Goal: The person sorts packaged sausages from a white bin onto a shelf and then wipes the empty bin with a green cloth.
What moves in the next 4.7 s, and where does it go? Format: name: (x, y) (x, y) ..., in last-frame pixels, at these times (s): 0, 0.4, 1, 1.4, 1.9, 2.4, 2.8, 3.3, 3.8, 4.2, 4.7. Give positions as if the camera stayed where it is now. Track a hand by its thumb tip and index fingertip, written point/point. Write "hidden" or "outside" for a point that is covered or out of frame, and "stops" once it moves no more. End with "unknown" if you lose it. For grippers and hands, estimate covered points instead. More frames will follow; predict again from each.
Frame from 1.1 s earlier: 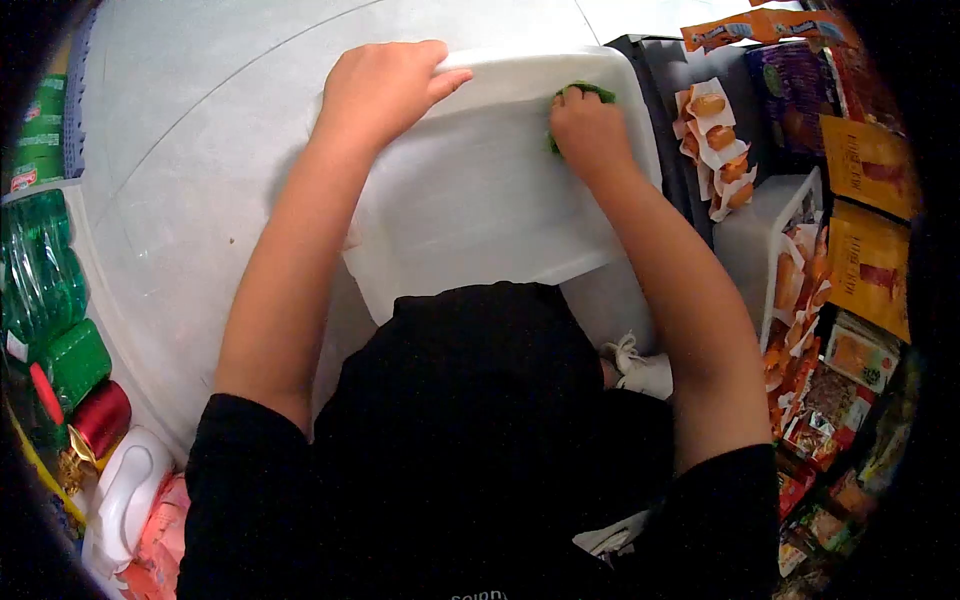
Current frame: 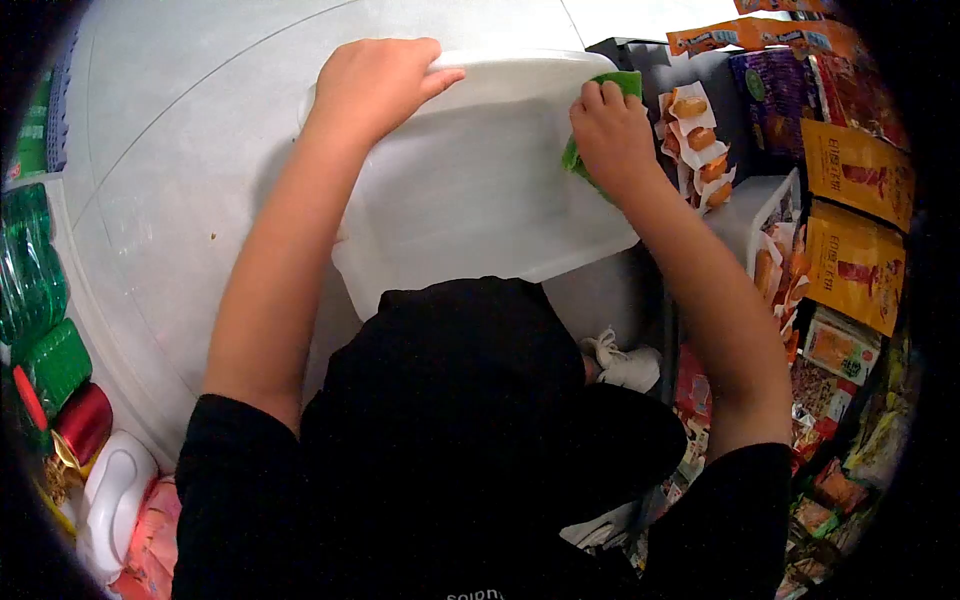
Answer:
green cloth: (600, 120) (589, 180) (599, 207) (556, 147) (522, 209) (580, 153) (537, 136) (557, 190) (535, 93) (454, 125) (553, 183)
left hand: (460, 71)/(410, 74) (464, 72)/(413, 74) (465, 73)/(412, 77) (466, 75)/(411, 76) (468, 74)/(417, 72) (466, 76)/(416, 74) (465, 77)/(415, 73) (467, 72)/(421, 68) (463, 69)/(419, 68) (466, 70)/(420, 66) (480, 76)/(435, 70)
right hand: (586, 121)/(587, 116) (593, 190)/(593, 186) (614, 212)/(613, 210) (555, 135)/(553, 127) (536, 215)/(556, 207) (596, 141)/(595, 121) (552, 149)/(533, 133) (564, 181)/(556, 179) (540, 86)/(550, 64) (467, 128)/(452, 114) (570, 162)/(556, 153)

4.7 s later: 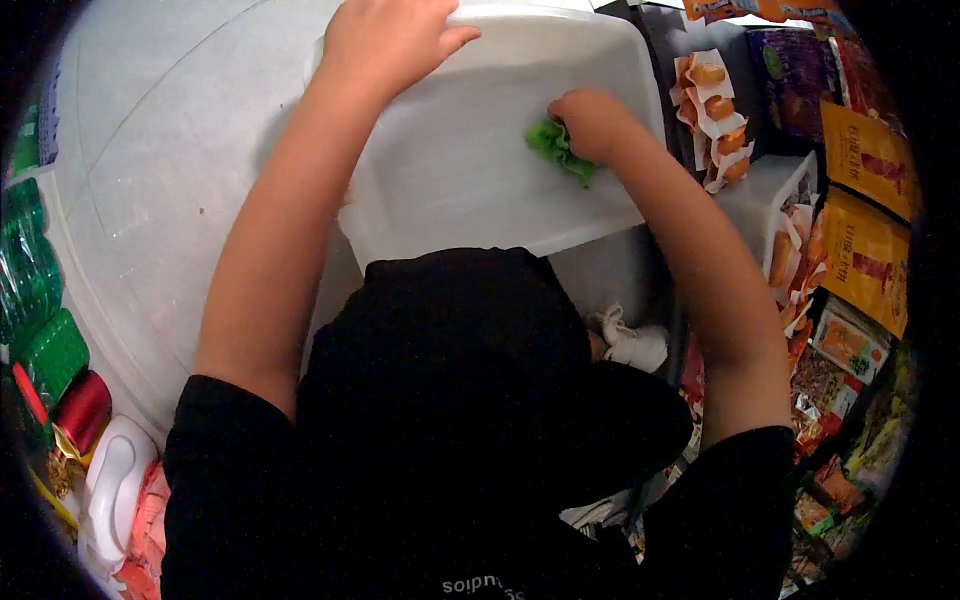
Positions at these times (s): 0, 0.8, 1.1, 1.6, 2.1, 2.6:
green cloth: (559, 147) (462, 192) (415, 198) (559, 159) (493, 175) (601, 120)
right hand: (578, 125)/(563, 115) (486, 181)/(476, 169) (435, 193)/(415, 178) (577, 148)/(569, 141) (511, 164)/(503, 148) (562, 136)/(548, 126)

